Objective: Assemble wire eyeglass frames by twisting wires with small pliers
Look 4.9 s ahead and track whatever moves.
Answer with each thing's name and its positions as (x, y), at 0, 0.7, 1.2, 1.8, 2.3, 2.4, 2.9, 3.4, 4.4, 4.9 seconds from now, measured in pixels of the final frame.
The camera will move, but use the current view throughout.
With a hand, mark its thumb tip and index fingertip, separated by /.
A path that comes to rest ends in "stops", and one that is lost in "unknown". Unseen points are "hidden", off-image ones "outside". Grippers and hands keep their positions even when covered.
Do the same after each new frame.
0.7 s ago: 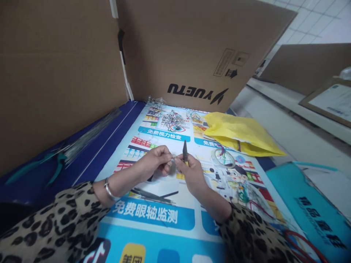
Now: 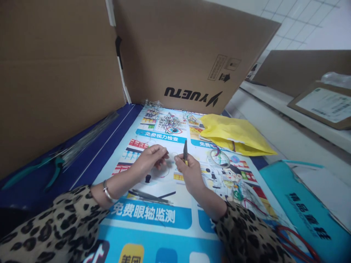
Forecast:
small yellow-handled pliers: (185, 156) (183, 157) (180, 160) (178, 161) (180, 160) (179, 159) (176, 158) (176, 159) (174, 166) (173, 167)
left hand: (168, 148)/(167, 154) (171, 156)/(168, 160) (164, 147)/(160, 152) (168, 157)/(168, 160) (159, 143)/(158, 147) (158, 142)/(156, 147) (162, 145)/(158, 150) (161, 144)/(157, 150) (159, 142)/(160, 147) (162, 145)/(161, 150)
right hand: (177, 158)/(177, 160) (173, 160)/(175, 162) (175, 162)/(174, 162) (171, 164)/(172, 169) (177, 161)/(178, 159) (177, 161)/(180, 159) (177, 161)/(180, 158) (175, 162)/(180, 162) (168, 168)/(174, 173) (167, 169)/(174, 175)

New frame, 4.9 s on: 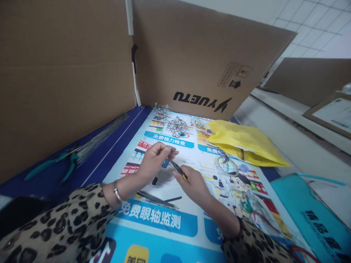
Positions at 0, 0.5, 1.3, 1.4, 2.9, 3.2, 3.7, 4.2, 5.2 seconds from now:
small yellow-handled pliers: (180, 171) (181, 171) (180, 167) (180, 167) (204, 187) (201, 187) (203, 183) (213, 170) (254, 163)
thin silver wire loop: (167, 169) (167, 170) (168, 170) (168, 170) (190, 184) (187, 185) (190, 185) hidden hidden
left hand: (171, 148)/(170, 153) (173, 150)/(172, 154) (172, 152)/(163, 160) (172, 151)/(164, 161) (187, 184)/(188, 191) (186, 185)/(188, 192) (187, 186)/(191, 190) (186, 159)/(187, 161) (199, 174)/(197, 176)
right hand: (175, 172)/(181, 179) (176, 172)/(181, 178) (182, 170)/(186, 171) (185, 168)/(187, 171) (193, 192)/(193, 197) (189, 191)/(189, 198) (194, 186)/(193, 188) (206, 174)/(203, 170) (247, 169)/(245, 166)

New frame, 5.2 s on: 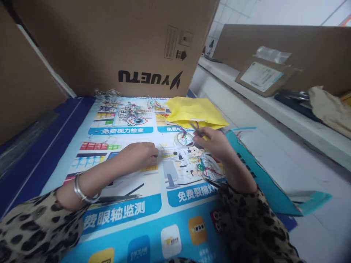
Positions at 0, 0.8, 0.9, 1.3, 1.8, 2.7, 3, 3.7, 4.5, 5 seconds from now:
small yellow-handled pliers: (199, 132) (220, 150) (216, 151) (203, 149) (225, 141) (228, 142) (224, 143) (176, 142) (136, 141) (140, 139)
thin wire loop with pink section: hidden hidden hidden hidden hidden (216, 159) (211, 159) (165, 156) (128, 150) (127, 157)
left hand: (156, 157)/(155, 160) (170, 162)/(170, 166) (171, 164)/(170, 168) (164, 167)/(166, 165) (157, 166)/(160, 160) (158, 168)/(162, 162) (162, 163)/(165, 160) (152, 146)/(154, 150) (125, 144)/(131, 148) (127, 145)/(129, 148)
right hand: (194, 139)/(194, 137) (216, 155)/(216, 154) (214, 155)/(212, 153) (208, 157)/(204, 153) (219, 150)/(220, 148) (220, 148)/(221, 145) (215, 147)/(218, 144) (169, 148)/(169, 151) (130, 152)/(133, 151) (132, 148)/(136, 146)

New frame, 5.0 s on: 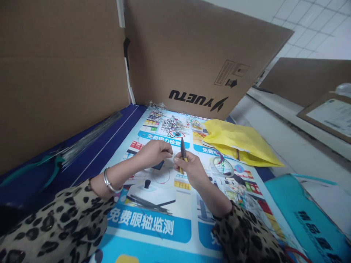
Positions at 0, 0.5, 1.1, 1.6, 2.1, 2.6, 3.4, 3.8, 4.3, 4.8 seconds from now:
small yellow-handled pliers: (183, 153) (187, 151) (187, 151) (182, 154) (181, 156) (174, 162) stops
thin wire loop with pink section: (167, 166) (163, 171) (164, 171) (164, 170) (164, 172) (162, 152) (164, 157) (164, 157) (164, 157) (162, 172)
left hand: (170, 155)/(170, 158) (177, 155)/(172, 156) (177, 155)/(172, 156) (175, 150)/(169, 153) (177, 156)/(174, 157) (163, 137)/(162, 139) (167, 142)/(166, 144) (167, 142)/(167, 145) (168, 144)/(168, 145) (168, 149)/(171, 153)
right hand: (175, 159)/(177, 158) (178, 156)/(180, 156) (178, 157)/(179, 156) (174, 158)/(176, 160) (173, 161)/(175, 163) (173, 162)/(168, 171) (170, 163)/(168, 173) (170, 163)/(168, 173) (169, 163)/(168, 174) (170, 164)/(170, 175)

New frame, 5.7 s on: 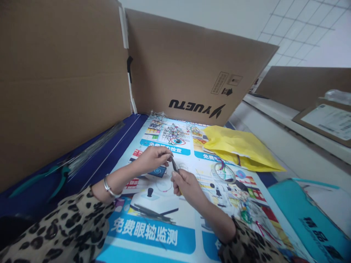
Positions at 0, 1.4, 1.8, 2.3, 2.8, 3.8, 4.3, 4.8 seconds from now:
left hand: (171, 155)/(173, 161) (169, 158)/(173, 158) (168, 157)/(172, 159) (168, 157)/(171, 160) (170, 157)/(171, 160) (166, 154)/(167, 160) (166, 155)/(165, 162) (166, 156)/(162, 163)

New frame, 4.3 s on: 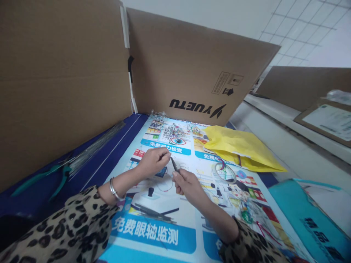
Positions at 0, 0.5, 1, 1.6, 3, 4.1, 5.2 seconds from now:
right hand: (174, 172)/(176, 183) (174, 172)/(174, 182) (175, 171)/(175, 181) (175, 171)/(175, 182) (175, 170)/(175, 181) (175, 171)/(178, 181) (175, 175)/(183, 182)

